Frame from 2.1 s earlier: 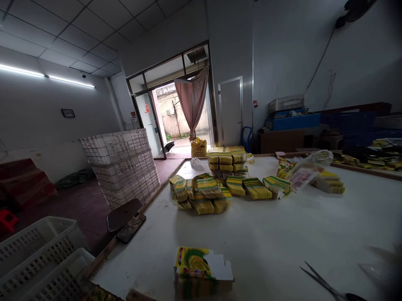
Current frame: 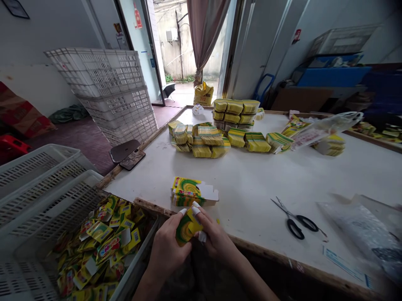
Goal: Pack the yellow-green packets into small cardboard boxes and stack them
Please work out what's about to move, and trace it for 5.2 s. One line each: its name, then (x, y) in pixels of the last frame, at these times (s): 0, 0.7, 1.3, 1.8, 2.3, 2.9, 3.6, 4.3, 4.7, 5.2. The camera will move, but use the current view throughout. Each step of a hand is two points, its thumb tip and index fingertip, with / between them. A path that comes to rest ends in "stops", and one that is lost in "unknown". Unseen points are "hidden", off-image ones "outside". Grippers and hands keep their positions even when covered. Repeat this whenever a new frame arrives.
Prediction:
small yellow-green cardboard box: (192, 188) (192, 188) (192, 188) (192, 188) (192, 188) (189, 187) (173, 209) (187, 212) (186, 220) (190, 239)
left hand: (187, 235)/(185, 213) (186, 235)/(184, 212) (193, 240)/(193, 217) (194, 237)/(191, 214) (193, 238)/(189, 214) (146, 218)/(136, 210) (166, 232)/(176, 213) (178, 215)/(184, 209) (176, 220)/(178, 215) (186, 257)/(190, 217)
right hand: (196, 233)/(192, 208) (195, 233)/(189, 217) (198, 237)/(196, 235) (201, 233)/(200, 202) (198, 227)/(197, 205) (199, 196)/(198, 182) (191, 221)/(187, 198) (194, 220)/(193, 214) (195, 226)/(199, 230) (197, 243)/(194, 244)

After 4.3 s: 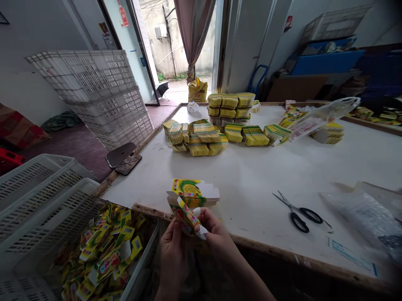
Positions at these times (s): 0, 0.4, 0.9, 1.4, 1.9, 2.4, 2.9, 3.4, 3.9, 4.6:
small yellow-green cardboard box: (187, 217) (186, 225) (191, 245) (196, 232) (197, 230) (204, 225) (205, 228) (205, 226) (206, 231) (203, 232)
left hand: (177, 221)/(183, 213) (176, 225)/(178, 220) (187, 266)/(191, 221) (202, 244)/(183, 216) (204, 244)/(182, 214) (197, 230)/(206, 222) (196, 231)/(210, 223) (202, 237)/(197, 216) (203, 242)/(200, 226) (194, 243)/(193, 219)
right hand: (194, 225)/(193, 218) (196, 231)/(200, 235) (199, 249)/(196, 250) (208, 232)/(211, 228) (215, 228)/(205, 236) (210, 229)/(211, 231) (215, 230)/(212, 235) (214, 228)/(207, 226) (207, 239)/(198, 227) (214, 232)/(212, 205)

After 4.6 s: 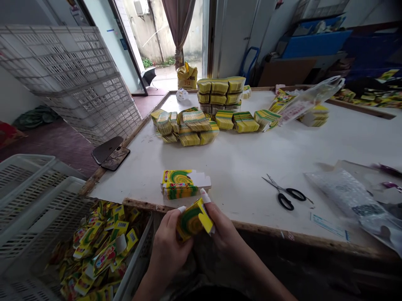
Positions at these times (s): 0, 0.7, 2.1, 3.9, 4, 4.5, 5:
small yellow-green cardboard box: (183, 179) (183, 179) (171, 225) (195, 230) (194, 231) (197, 224) (199, 217)
left hand: (186, 231)/(185, 209) (191, 235)/(186, 211) (146, 232)/(171, 209) (203, 242)/(186, 214) (202, 238)/(183, 212) (196, 230)/(192, 217) (193, 219)/(199, 215)
right hand: (205, 219)/(202, 194) (199, 231)/(194, 201) (179, 248)/(178, 219) (201, 213)/(191, 221) (204, 216)/(192, 223) (207, 219)/(206, 222) (208, 216)/(208, 217)

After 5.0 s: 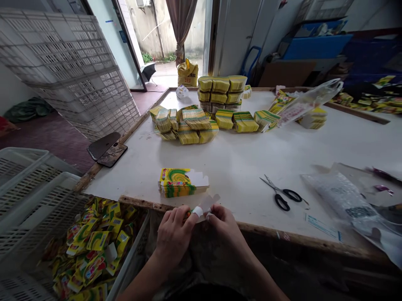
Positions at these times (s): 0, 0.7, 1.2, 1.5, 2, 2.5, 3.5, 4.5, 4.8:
small yellow-green cardboard box: (197, 217) (196, 216) (198, 218) (197, 218) (191, 221) (189, 224) hidden hidden hidden
small yellow-green cardboard box: (181, 177) (181, 177) (181, 177) (181, 177) (181, 177) (181, 177) (175, 176) (175, 213) (177, 219)
left hand: (191, 218)/(197, 215) (189, 222)/(188, 211) (192, 229)/(192, 211) (195, 227)/(191, 210) (187, 230)/(186, 207) (186, 235)/(188, 211) (155, 222)/(146, 209) (164, 212)/(165, 209) (162, 217)/(164, 212)
right hand: (205, 216)/(206, 216) (204, 223)/(202, 221) (201, 227)/(198, 218) (198, 223)/(192, 208) (202, 223)/(193, 203) (204, 227)/(193, 224) (193, 188)/(186, 174) (188, 218)/(186, 219) (198, 219)/(189, 218)

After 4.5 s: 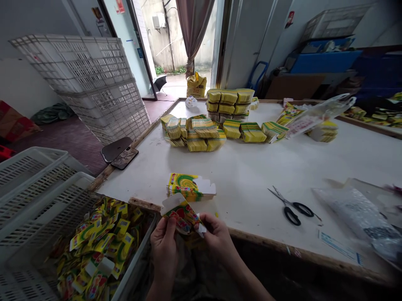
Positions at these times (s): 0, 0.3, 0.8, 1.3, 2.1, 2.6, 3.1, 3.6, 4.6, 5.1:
small yellow-green cardboard box: (183, 217) (186, 223) (195, 231) (200, 232) (201, 220) (202, 219) (202, 218) (199, 219) (198, 225) (197, 228)
left hand: (173, 215)/(174, 213) (171, 220)/(173, 216) (201, 254)/(196, 219) (199, 246)/(189, 221) (194, 226)/(201, 221) (197, 225)/(204, 219) (196, 227)/(195, 212) (200, 234)/(190, 210) (196, 235)/(191, 213) (195, 240)/(195, 217)
right hand: (196, 224)/(194, 224) (206, 225)/(197, 224) (205, 237)/(198, 236) (209, 218)/(208, 218) (210, 221)/(209, 224) (212, 222)/(211, 223) (210, 222)/(208, 230) (206, 224)/(203, 222) (208, 230)/(201, 207) (213, 232)/(199, 229)

